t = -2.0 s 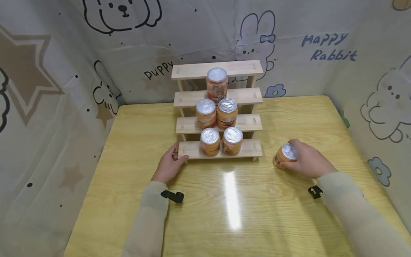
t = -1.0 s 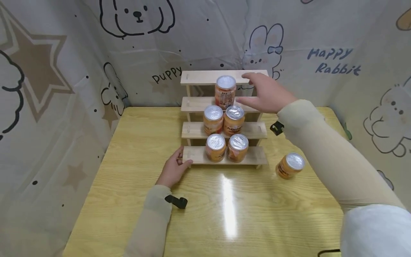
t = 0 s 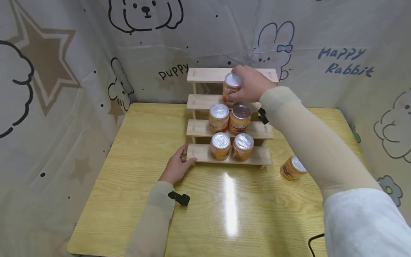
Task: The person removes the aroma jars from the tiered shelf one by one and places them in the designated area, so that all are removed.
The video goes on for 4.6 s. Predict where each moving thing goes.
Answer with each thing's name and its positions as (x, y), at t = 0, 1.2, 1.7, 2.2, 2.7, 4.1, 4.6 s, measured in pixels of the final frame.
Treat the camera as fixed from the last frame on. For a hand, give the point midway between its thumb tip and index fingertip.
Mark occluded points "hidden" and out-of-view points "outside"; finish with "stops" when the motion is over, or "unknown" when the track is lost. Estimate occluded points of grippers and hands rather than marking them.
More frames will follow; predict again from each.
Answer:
red-orange jar with silver lid: (232, 89) (351, 152) (327, 166) (323, 166) (333, 172) stops
orange jar with silver lid: (240, 119) (240, 119) (240, 119) (240, 119) (240, 119) (249, 113) (294, 134)
right hand: (229, 88) (339, 149) (320, 163) (315, 161) (283, 119) (245, 112) (286, 133)

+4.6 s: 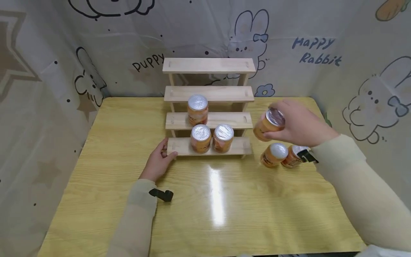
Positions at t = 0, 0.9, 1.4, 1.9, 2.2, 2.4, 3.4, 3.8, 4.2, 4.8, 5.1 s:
orange jar with silver lid: (269, 124) (275, 174) (273, 176) (276, 179) stops
orange jar with silver lid: (198, 110) (198, 110) (198, 110) (198, 110) (198, 110) (198, 110) (213, 100) (264, 117) (311, 152) (304, 178) (301, 180)
right hand: (262, 123) (268, 170) (267, 174) (247, 133) (208, 109) (199, 106) (209, 98) (257, 115) (302, 149) (297, 175) (294, 177)

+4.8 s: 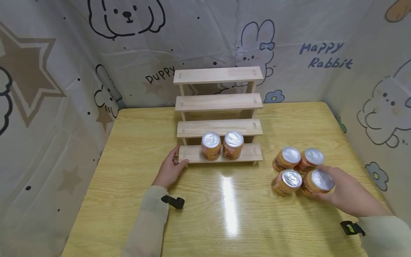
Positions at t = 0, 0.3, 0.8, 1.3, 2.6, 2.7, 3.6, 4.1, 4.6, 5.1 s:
orange jar with silver lid: (233, 145) (233, 145) (233, 145) (233, 145) (277, 185) (283, 190) (290, 206) stops
right hand: (310, 181) (307, 184) (305, 166) (241, 142) (270, 180) (276, 187) (283, 201) (262, 167) (210, 141) (208, 143)

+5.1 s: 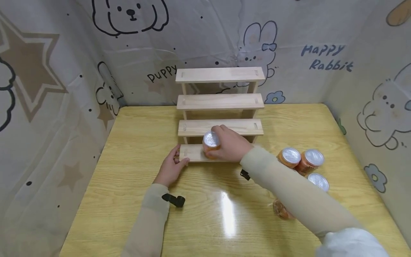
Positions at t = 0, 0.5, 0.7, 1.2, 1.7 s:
orange jar with silver lid: (211, 144) (237, 151) (273, 163) (330, 203) (327, 210)
right hand: (209, 142) (233, 150) (268, 158) (323, 199) (321, 207)

